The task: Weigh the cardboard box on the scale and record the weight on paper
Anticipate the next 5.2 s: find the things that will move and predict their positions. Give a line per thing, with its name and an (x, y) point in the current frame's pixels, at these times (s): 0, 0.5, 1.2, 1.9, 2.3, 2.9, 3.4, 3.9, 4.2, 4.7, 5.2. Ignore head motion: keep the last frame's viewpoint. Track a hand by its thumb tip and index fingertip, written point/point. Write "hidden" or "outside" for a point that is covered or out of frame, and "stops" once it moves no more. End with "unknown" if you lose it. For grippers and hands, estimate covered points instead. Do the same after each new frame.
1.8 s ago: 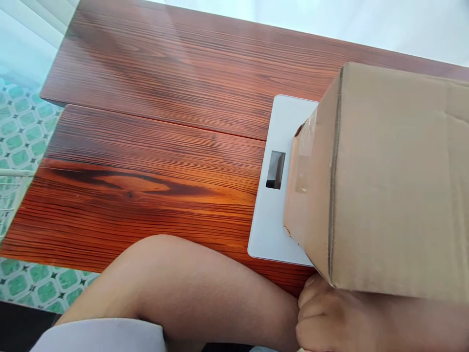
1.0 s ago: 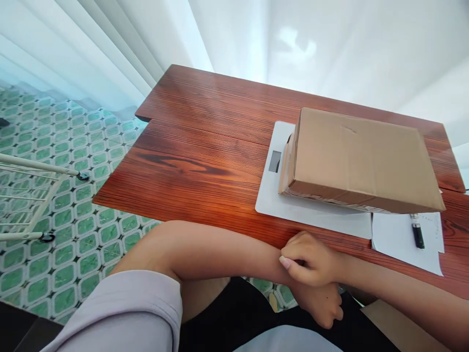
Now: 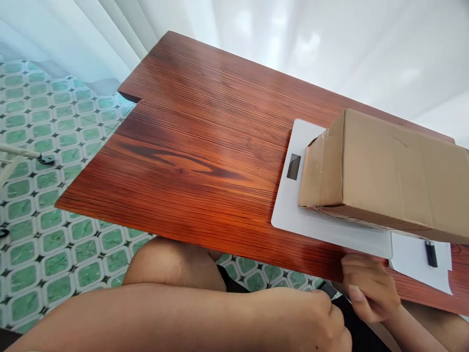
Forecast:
brown cardboard box: (388, 176) (388, 176) (388, 176) (388, 176) (388, 176) (388, 176) (382, 179) (387, 182) (389, 174) (340, 135) (250, 106)
left hand: (333, 341)/(316, 336) (317, 299)/(307, 306) (313, 296)/(305, 306) (322, 298)/(317, 306) (371, 313)/(359, 312) (327, 191)/(312, 151) (364, 213)/(344, 162) (360, 214)/(345, 162) (356, 213)/(347, 156) (271, 178)/(267, 116) (123, 141)/(124, 82)
right hand: (344, 281)/(355, 304) (328, 275)/(339, 295) (325, 280)/(342, 296) (336, 285)/(342, 303) (441, 288)/(427, 306) outside/(459, 198) outside/(429, 195) outside/(434, 198) outside/(438, 196) (462, 198)/(402, 155) (361, 147)/(326, 109)

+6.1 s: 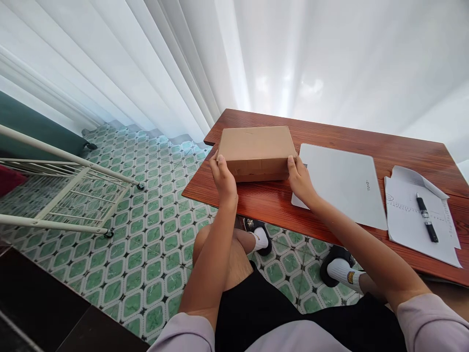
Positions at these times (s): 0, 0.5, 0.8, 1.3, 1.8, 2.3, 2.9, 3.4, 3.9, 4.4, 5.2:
black and silver pen: (427, 218) (427, 218) (427, 218) (427, 218) (427, 218) (425, 215) (444, 208) outside outside stops
left hand: (217, 156)/(222, 154) (220, 161)/(221, 157) (221, 163)/(218, 155) (262, 169)/(242, 145) (456, 243)/outside (454, 278)/(455, 277) (442, 270)/(439, 269) stops
right hand: (290, 155)/(282, 153) (289, 158)/(285, 149) (289, 160)/(286, 148) (338, 168)/(327, 155) (437, 188)/(429, 185) (413, 205)/(422, 203) (444, 202)/(439, 195) (437, 198)/(432, 207) (422, 199)/(431, 212) (418, 199)/(429, 212) (418, 199)/(430, 214)

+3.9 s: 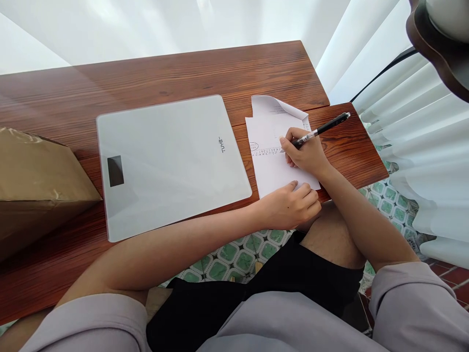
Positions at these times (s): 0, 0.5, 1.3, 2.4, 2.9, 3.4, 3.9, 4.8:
black and silver pen: (315, 133) (313, 136) (314, 135) (295, 149) (287, 161) stops
left hand: (309, 206)/(307, 206) (309, 206)/(308, 204) (310, 206)/(307, 205) (309, 205)/(308, 205) (310, 205)/(310, 204) (305, 213)/(304, 208) (183, 211)/(194, 207) unknown
right hand: (278, 138)/(291, 150) (277, 139)/(290, 150) (277, 139)/(291, 151) (291, 128)/(278, 130) (289, 125)/(271, 126) (274, 124)/(265, 132) (252, 136)/(248, 140) outside

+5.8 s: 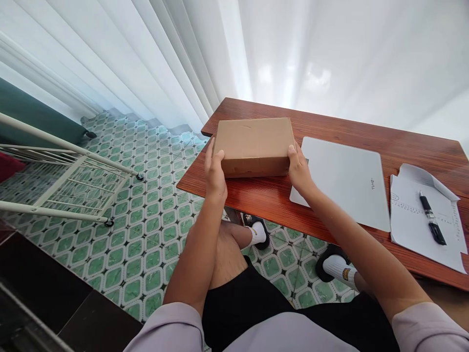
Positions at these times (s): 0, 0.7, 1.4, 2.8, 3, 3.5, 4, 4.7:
brown cardboard box: (254, 147) (251, 147) (278, 131) (379, 155) (379, 158) (374, 163) (373, 164) (376, 167)
left hand: (222, 153)/(216, 138) (220, 155)/(213, 139) (242, 146)/(235, 125) (326, 170)/(324, 148) (329, 172)/(325, 148) (318, 170)/(324, 148) (318, 170)/(323, 149) (313, 171)/(318, 149)
right hand: (291, 144)/(284, 135) (289, 144)/(283, 134) (332, 134)/(321, 114) (449, 181)/(426, 162) (449, 182)/(424, 164) (450, 185)/(410, 171) (444, 184)/(404, 173) outside/(463, 166)

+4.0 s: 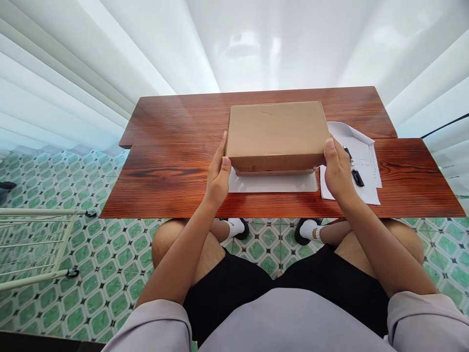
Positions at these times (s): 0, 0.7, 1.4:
left hand: (226, 158)/(226, 134) (220, 161)/(220, 136) (241, 227)/(250, 235)
right hand: (330, 139)/(310, 136) (347, 152)/(344, 116) (268, 219)/(275, 220)

